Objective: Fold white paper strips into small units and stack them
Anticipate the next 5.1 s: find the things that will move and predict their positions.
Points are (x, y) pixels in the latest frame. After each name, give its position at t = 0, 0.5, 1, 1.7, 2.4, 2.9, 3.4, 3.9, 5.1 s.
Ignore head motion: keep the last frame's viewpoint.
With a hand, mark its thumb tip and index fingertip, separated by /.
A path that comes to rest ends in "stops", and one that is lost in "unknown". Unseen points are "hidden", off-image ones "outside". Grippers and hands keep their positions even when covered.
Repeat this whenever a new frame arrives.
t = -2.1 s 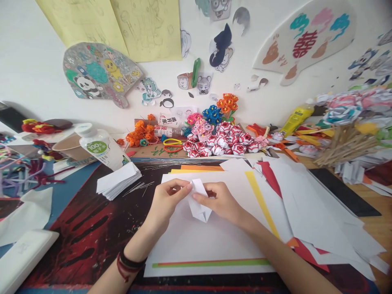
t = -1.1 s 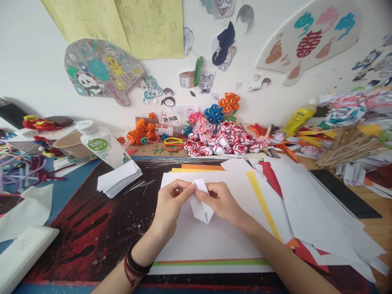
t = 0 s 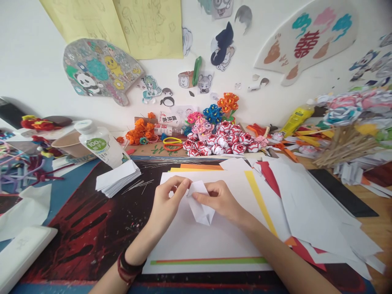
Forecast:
small folded white paper: (201, 203) (201, 203) (202, 204) (207, 202) (204, 204) (198, 172) (198, 172) (199, 173) (198, 176)
left hand: (189, 181)/(192, 188) (189, 183)/(192, 189) (192, 188)/(190, 197) (194, 191)/(188, 202) (195, 188)/(193, 192) (192, 184)/(191, 186) (193, 186)/(193, 195) (195, 188)/(193, 200) (199, 193)/(195, 206)
right hand: (195, 194)/(200, 206) (194, 195)/(201, 206) (195, 194)/(205, 206) (199, 193)/(208, 204) (196, 198)/(197, 202) (197, 186)/(194, 182) (201, 182)/(198, 189) (202, 186)/(203, 196) (201, 190)/(201, 197)

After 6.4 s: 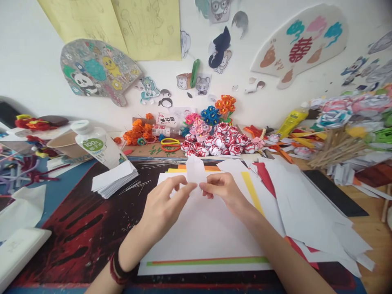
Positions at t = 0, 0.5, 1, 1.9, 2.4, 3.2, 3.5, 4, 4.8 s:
small folded white paper: (196, 172) (195, 174) (196, 173) (196, 175) (197, 175) (200, 173) (201, 174) (201, 173) (194, 188)
left hand: (183, 192)/(193, 185) (187, 191)/(192, 192) (189, 186)/(188, 191) (190, 187)/(185, 195) (192, 188)/(187, 198) (197, 193)/(198, 204) (197, 194)/(195, 204) (196, 193)/(195, 204) (184, 191)/(184, 194)
right hand: (200, 184)/(204, 193) (197, 188)/(200, 197) (198, 189)/(196, 191) (195, 192)/(191, 193) (196, 192)/(192, 192) (200, 189)/(200, 193) (199, 190)/(198, 193) (198, 189)/(199, 193) (202, 184)/(203, 185)

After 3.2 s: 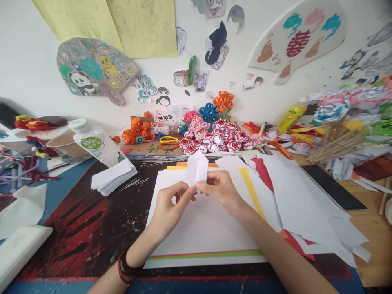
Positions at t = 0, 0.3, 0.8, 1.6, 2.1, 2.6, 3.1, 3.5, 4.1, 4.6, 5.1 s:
small folded white paper: (197, 169) (198, 169) (198, 169) (192, 184) (191, 193) (192, 192) (192, 193) stops
left hand: (194, 188)/(195, 199) (194, 189)/(193, 199) (193, 188)/(192, 199) (182, 188)/(182, 190) (183, 190)/(184, 189) (184, 189)/(184, 190) (183, 189)/(185, 190) (181, 188)/(186, 185) (182, 189)/(189, 188) (183, 188)/(191, 186) (184, 193)/(190, 189)
right hand: (197, 184)/(197, 188) (196, 185)/(195, 188) (195, 184)/(197, 188) (199, 180)/(201, 181) (201, 192)/(198, 186) (201, 191)/(196, 184) (201, 188)/(197, 186) stops

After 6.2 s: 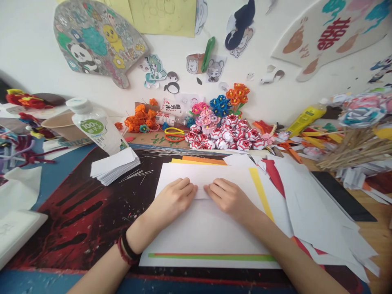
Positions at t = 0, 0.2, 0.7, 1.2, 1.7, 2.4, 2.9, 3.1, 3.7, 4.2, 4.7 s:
small folded white paper: (201, 193) (201, 193) (201, 194) (201, 194) (203, 193) (204, 205) (205, 212) (205, 211) (206, 214) (199, 181) (204, 190)
left hand: (195, 194)/(195, 193) (195, 194)/(195, 193) (196, 194)/(194, 194) (187, 196)/(198, 191) (193, 186)/(196, 183) (203, 197)/(201, 200) (202, 202)/(202, 207) (204, 202)/(203, 206) (207, 203)/(206, 208) (196, 183)/(193, 188) (195, 185)/(191, 186)
right hand: (210, 190)/(210, 197) (210, 192)/(211, 199) (210, 194)/(210, 201) (210, 194)/(209, 198) (218, 189)/(206, 179) (207, 198)/(206, 199) (209, 203)/(210, 206) (209, 202)/(209, 205) (209, 202)/(208, 203) (210, 198)/(208, 174) (214, 195)/(212, 197)

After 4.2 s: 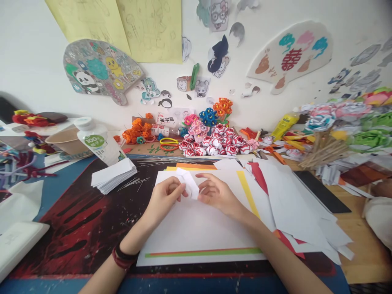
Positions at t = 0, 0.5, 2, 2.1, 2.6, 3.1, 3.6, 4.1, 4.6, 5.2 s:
small folded white paper: (189, 184) (195, 192) (192, 197) (193, 198) (194, 197) (193, 197) (193, 198) (193, 199) (192, 199) (195, 197)
left hand: (186, 185)/(185, 190) (186, 188)/(184, 189) (186, 193)/(189, 194) (186, 193)/(189, 194) (188, 197)/(193, 193) (188, 200)/(192, 196) (186, 200)/(189, 198) (185, 200)/(187, 200) (177, 200)/(184, 197) (188, 196)/(190, 196)
right hand: (198, 197)/(197, 177) (204, 196)/(202, 197) (201, 194)/(198, 193) (201, 194)/(199, 194) (202, 193)/(199, 195) (198, 197)/(196, 195) (199, 194)/(197, 196) stops

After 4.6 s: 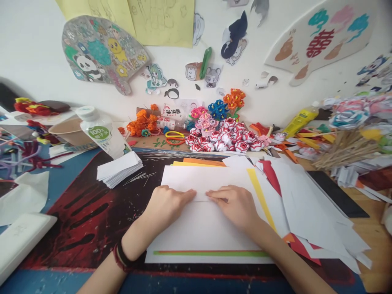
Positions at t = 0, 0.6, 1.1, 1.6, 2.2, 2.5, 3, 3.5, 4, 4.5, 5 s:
small folded white paper: (201, 197) (204, 195) (204, 196) (205, 196) (205, 194) (209, 193) (204, 195) stops
left hand: (185, 197)/(192, 194) (197, 194)/(199, 194) (191, 200)/(191, 207) (189, 201)/(192, 207) (196, 198)/(196, 202) (202, 197)/(201, 204) (192, 197)/(192, 204) (191, 200)/(188, 204) (193, 199)/(195, 198) (199, 195)/(199, 196) (191, 199)/(194, 205)
right hand: (214, 196)/(207, 196) (211, 196)/(209, 194) (218, 197)/(212, 201) (218, 198)/(214, 202) (212, 194)/(211, 199) (213, 195)/(213, 202) (214, 197)/(210, 200) (219, 202)/(213, 202) (218, 197)/(212, 199) (212, 196)/(207, 194) (213, 198)/(212, 202)

